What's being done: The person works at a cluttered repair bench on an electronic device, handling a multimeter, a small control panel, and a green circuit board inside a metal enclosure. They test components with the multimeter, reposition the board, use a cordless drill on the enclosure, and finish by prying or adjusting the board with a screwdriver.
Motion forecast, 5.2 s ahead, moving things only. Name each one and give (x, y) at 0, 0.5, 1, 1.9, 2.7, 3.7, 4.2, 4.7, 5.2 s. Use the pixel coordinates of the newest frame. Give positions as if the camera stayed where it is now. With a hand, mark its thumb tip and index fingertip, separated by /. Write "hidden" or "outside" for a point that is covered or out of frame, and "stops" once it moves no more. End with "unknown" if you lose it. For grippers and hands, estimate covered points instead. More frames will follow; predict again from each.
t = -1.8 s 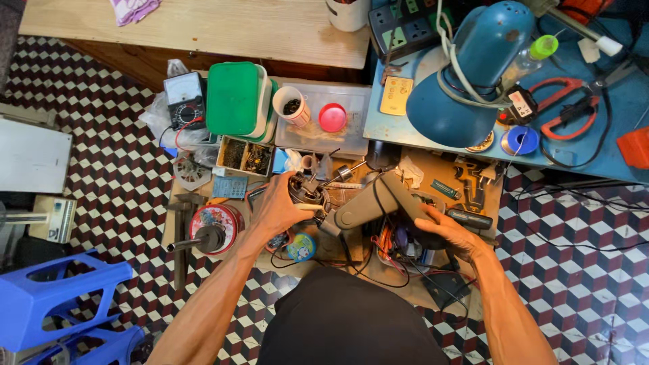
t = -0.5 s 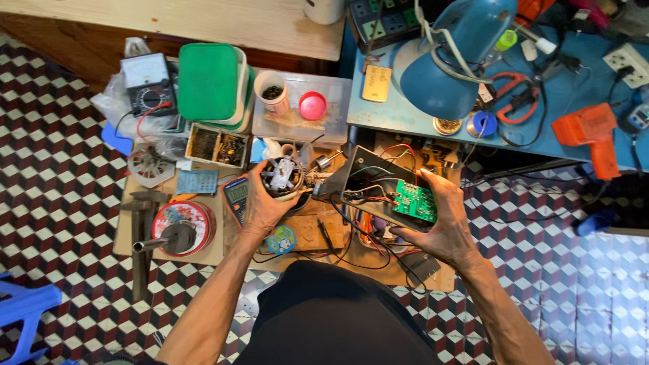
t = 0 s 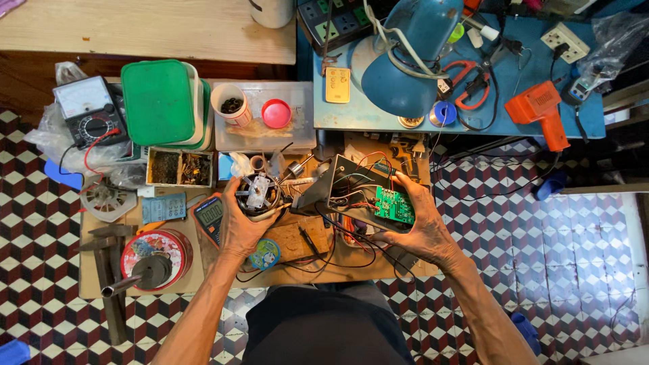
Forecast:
grey-brown device housing: (357, 193) (345, 186) (348, 194) (349, 191) (347, 190) (342, 185) (341, 185) (343, 184) (341, 191)
green circuit board: (394, 206) (383, 198) (374, 198) (376, 188) (378, 180) (370, 188) (371, 191) (375, 182) (372, 184)
left hand: (280, 213)/(238, 176) (368, 215)/(368, 206) (343, 213)/(353, 205) (344, 205)/(354, 195) (343, 203)/(350, 190) (344, 205)/(359, 195) (341, 205)/(355, 192) (341, 204)/(350, 189) (343, 213)/(353, 200)
right hand: (380, 239)/(400, 173) (369, 227)/(387, 167) (396, 220)/(396, 189) (396, 204)/(395, 181) (397, 193)/(399, 166) (378, 210)/(380, 178) (377, 211)/(384, 181) (383, 205)/(387, 175) (386, 205)/(386, 178)

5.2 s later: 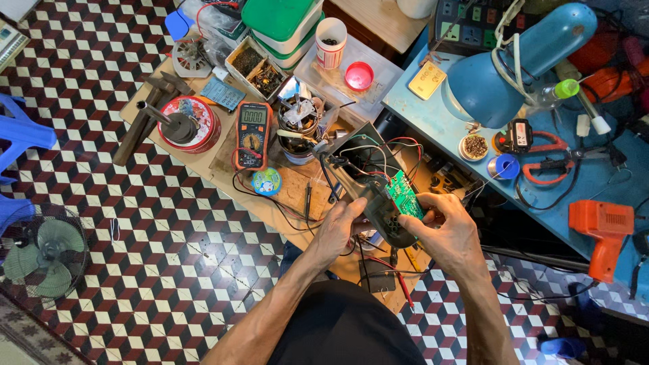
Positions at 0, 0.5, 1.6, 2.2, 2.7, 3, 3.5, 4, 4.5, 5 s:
grey-brown device housing: (372, 182) (369, 187) (376, 185) (376, 176) (373, 177) (380, 181) stops
green circuit board: (404, 196) (404, 203) (409, 198) (404, 188) (409, 192) (416, 198) (416, 204) (418, 207) (412, 207) (409, 205)
left hand: (360, 199)/(376, 200) (357, 205)/(375, 209) (362, 199)/(381, 204) (354, 184)/(372, 192) (362, 188)/(379, 193) (369, 195)/(386, 201) (371, 203)/(388, 203) (373, 206)/(388, 207) (377, 216)/(399, 229) (374, 213)/(396, 225)
right hand: (403, 222)/(419, 201) (401, 227)/(418, 205) (408, 225)/(426, 207) (402, 214)/(425, 192) (404, 215)/(426, 188) (418, 224)/(440, 197) (413, 239)/(405, 245) (418, 242)/(408, 244) (413, 246)/(404, 242) (410, 239)/(400, 239)

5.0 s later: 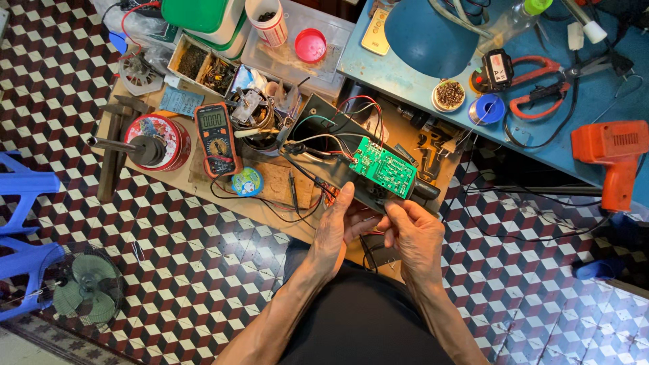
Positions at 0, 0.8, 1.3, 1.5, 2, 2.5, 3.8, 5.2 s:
green circuit board: (383, 168) (382, 167) (384, 160) (383, 157) (387, 153) (387, 146) (385, 145) (373, 162)
left hand: (344, 188)/(375, 193) (342, 186)/(372, 189) (350, 182)/(375, 185) (363, 185)/(372, 179) (362, 187)/(373, 185) (361, 186)/(374, 186) (360, 183)/(372, 180) (359, 186)/(368, 172)
right hand: (392, 204)/(384, 206) (382, 206)/(382, 197) (392, 193)/(413, 147) (394, 190)/(412, 145) (404, 177)/(425, 134) (404, 164)/(424, 122) (403, 162)/(421, 125) (381, 195)/(397, 158)

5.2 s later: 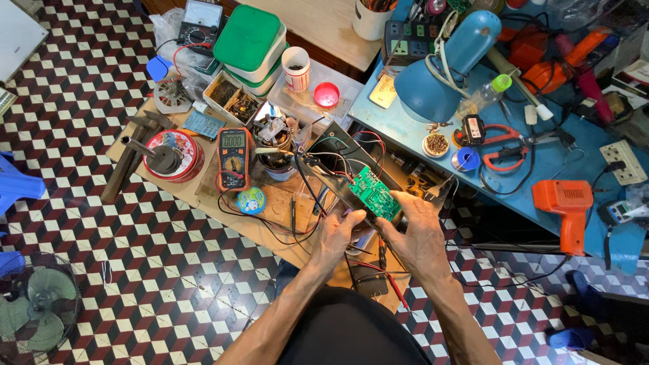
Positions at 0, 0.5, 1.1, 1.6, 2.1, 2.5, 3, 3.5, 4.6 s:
grey-brown device housing: (353, 177) (352, 178) (353, 183) (341, 193) (350, 206) (348, 204) (343, 204) stops
green circuit board: (374, 194) (375, 194) (372, 198) (364, 209) (375, 216) (369, 218) stops
left hand: (360, 212)/(368, 203) (361, 212)/(369, 209) (358, 215)/(365, 207) (350, 233)/(347, 238) (360, 219)/(375, 190) (353, 222)/(373, 188) (353, 215)/(375, 181) stops
right hand: (379, 222)/(394, 192) (379, 221)/(397, 192) (411, 204)/(416, 197) (402, 221)/(382, 221) (412, 242)/(400, 219) (412, 244)/(396, 222) (410, 224)/(388, 212) (399, 221)/(394, 210) (382, 227)/(395, 213)

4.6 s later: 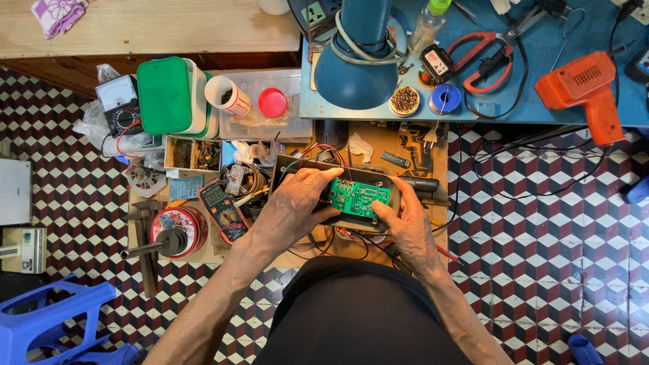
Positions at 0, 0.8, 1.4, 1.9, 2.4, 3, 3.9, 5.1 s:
grey-brown device housing: (335, 193) (337, 193) (341, 185) (342, 185) (338, 177) (335, 166) (348, 171) (348, 171)
green circuit board: (360, 199) (360, 198) (365, 192) (371, 191) (364, 180) (363, 171) (370, 170) (370, 170)
left hand: (336, 213)/(339, 168) (337, 214)/(340, 167) (339, 210)/(342, 162) (361, 249)/(352, 237) (314, 250)/(312, 238) (299, 243)/(297, 235) (247, 209)/(238, 199) (225, 115)/(224, 119)
right hand: (377, 204)/(386, 178) (376, 205)/(386, 176) (371, 199)/(391, 172) (371, 196)/(392, 171) (399, 165)/(381, 177) (398, 156)/(371, 160) (423, 187)/(408, 193) (511, 198)/(491, 197)

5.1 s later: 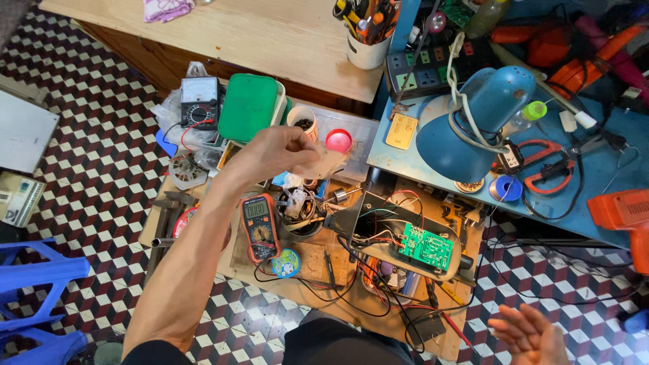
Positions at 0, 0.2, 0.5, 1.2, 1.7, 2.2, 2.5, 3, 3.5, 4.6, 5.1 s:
translucent plastic sheet: (322, 162) (343, 177) (423, 222) (449, 233) (471, 234) (418, 247) (421, 244) (425, 238) (444, 252) (421, 254) (422, 293)
left hand: (316, 157)/(311, 158) (326, 170)/(330, 169) (396, 208)/(396, 207) (426, 215)/(425, 215) (420, 201)/(422, 181) (422, 233)/(431, 213) (405, 233)/(411, 207) (430, 219)/(435, 205) (453, 264)/(424, 215) (403, 233)/(405, 223) (403, 266)/(407, 263)
right hand: (546, 309)/(522, 299) (497, 243)/(474, 226) (462, 216)/(439, 208) (485, 236)/(478, 232) (491, 239)/(485, 235) (443, 248)/(435, 248) (442, 251)/(435, 246) (435, 237)/(428, 237) (472, 262)/(461, 259) (485, 314)/(477, 310) (447, 241)/(465, 238)

